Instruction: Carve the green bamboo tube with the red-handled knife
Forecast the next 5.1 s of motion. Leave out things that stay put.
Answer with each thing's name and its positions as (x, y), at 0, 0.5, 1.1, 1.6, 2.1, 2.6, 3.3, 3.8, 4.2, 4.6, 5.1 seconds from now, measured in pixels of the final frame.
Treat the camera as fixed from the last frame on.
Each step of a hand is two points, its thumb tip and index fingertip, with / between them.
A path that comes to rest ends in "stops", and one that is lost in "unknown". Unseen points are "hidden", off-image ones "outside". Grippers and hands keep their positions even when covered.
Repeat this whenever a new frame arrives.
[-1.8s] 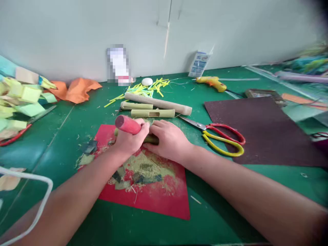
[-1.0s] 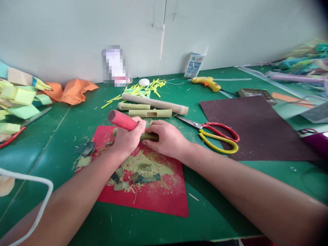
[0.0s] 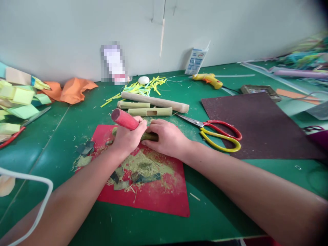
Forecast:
red-handled carving knife: (129, 122) (125, 118) (123, 117) (129, 119) (128, 120) (118, 115) (128, 121) (131, 121) (126, 116) (130, 120) (126, 117)
left hand: (144, 122)/(140, 132) (142, 123)/(138, 131) (139, 125)/(134, 132) (143, 126)/(137, 133) (143, 122)/(139, 131) (138, 123)/(132, 131) (142, 122)/(139, 131) (145, 123)/(142, 131) (140, 123)/(137, 130) (145, 123)/(141, 131) (143, 122)/(139, 130)

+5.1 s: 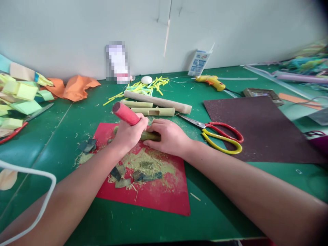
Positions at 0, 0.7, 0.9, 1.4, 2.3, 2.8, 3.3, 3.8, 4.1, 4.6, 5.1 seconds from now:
red-handled carving knife: (129, 116) (126, 111) (131, 115) (121, 111) (142, 131) (180, 128) (186, 125) (174, 115) (177, 114) (177, 116) (169, 114)
left hand: (146, 121)/(142, 129) (144, 124)/(135, 130) (146, 121)/(142, 130) (142, 116)/(137, 127) (161, 125)/(156, 111) (140, 115)/(140, 112) (144, 137)/(142, 132) (150, 137)/(147, 133) stops
right hand: (147, 141)/(149, 136) (147, 141)/(148, 136) (147, 141)/(149, 136) (151, 138)/(148, 132) (154, 134)/(147, 123) (159, 123)/(162, 119) (157, 122)/(158, 122) (152, 120)/(155, 126) (154, 120)/(157, 126) (154, 121)/(157, 126) (151, 121)/(155, 127)

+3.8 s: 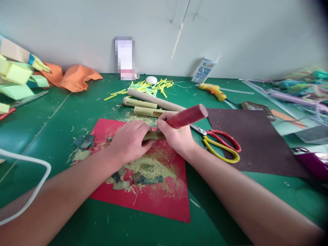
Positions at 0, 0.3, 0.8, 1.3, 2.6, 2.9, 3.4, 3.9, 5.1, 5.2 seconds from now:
red-handled carving knife: (182, 119) (185, 118) (184, 121) (176, 118) (174, 115) (171, 114) (165, 118) (176, 112) (178, 114) (178, 115)
right hand: (158, 122)/(161, 128) (161, 122)/(163, 129) (160, 123)/(163, 129) (157, 123)/(160, 130) (154, 119)/(159, 127) (153, 119)/(159, 127) (150, 121)/(158, 128) (157, 119)/(163, 126) (158, 111)/(161, 118) (155, 110)/(160, 119)

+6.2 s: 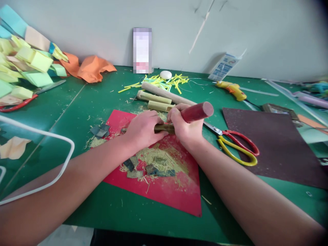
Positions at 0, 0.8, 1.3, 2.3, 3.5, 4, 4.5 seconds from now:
red-handled carving knife: (193, 113) (192, 115) (192, 113) (192, 112) (196, 105) (195, 105) (205, 109)
left hand: (166, 131)/(161, 128) (166, 132)/(162, 128) (166, 132)/(162, 129) (167, 132)/(160, 129) (167, 131)/(159, 128) (168, 131)/(160, 129) (159, 133)/(157, 128)
right hand: (171, 112)/(172, 120) (170, 114)/(171, 122) (170, 112)/(173, 122) (170, 114)/(175, 122) (176, 109)/(175, 117) (175, 111)/(178, 120) (179, 107)/(177, 120)

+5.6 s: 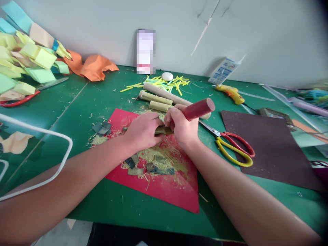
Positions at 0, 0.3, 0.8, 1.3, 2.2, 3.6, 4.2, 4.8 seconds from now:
red-handled carving knife: (193, 111) (192, 112) (192, 112) (191, 113) (186, 115) (193, 110) stops

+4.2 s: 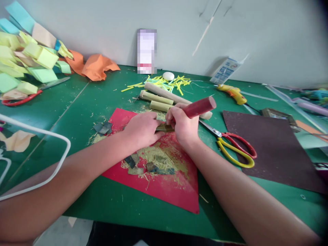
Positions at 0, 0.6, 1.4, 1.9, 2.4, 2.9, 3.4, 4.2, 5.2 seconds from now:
red-handled carving knife: (194, 109) (195, 109) (191, 112) (195, 111) (194, 110) (196, 110) (199, 109) (196, 109) (173, 126)
left hand: (164, 132)/(159, 127) (163, 132)/(159, 127) (163, 131)/(158, 128) (163, 132)/(159, 127) (164, 132)/(159, 128) (164, 131)/(160, 128) (164, 131)/(160, 128) (164, 131)/(160, 128) (174, 136)/(178, 113)
right hand: (173, 112)/(173, 119) (173, 112)/(172, 118) (171, 114)/(173, 119) (173, 112)/(172, 119) (172, 115)/(175, 122) (175, 112)/(174, 119) (176, 112)/(176, 119) (175, 112)/(175, 119) (160, 123)/(166, 121)

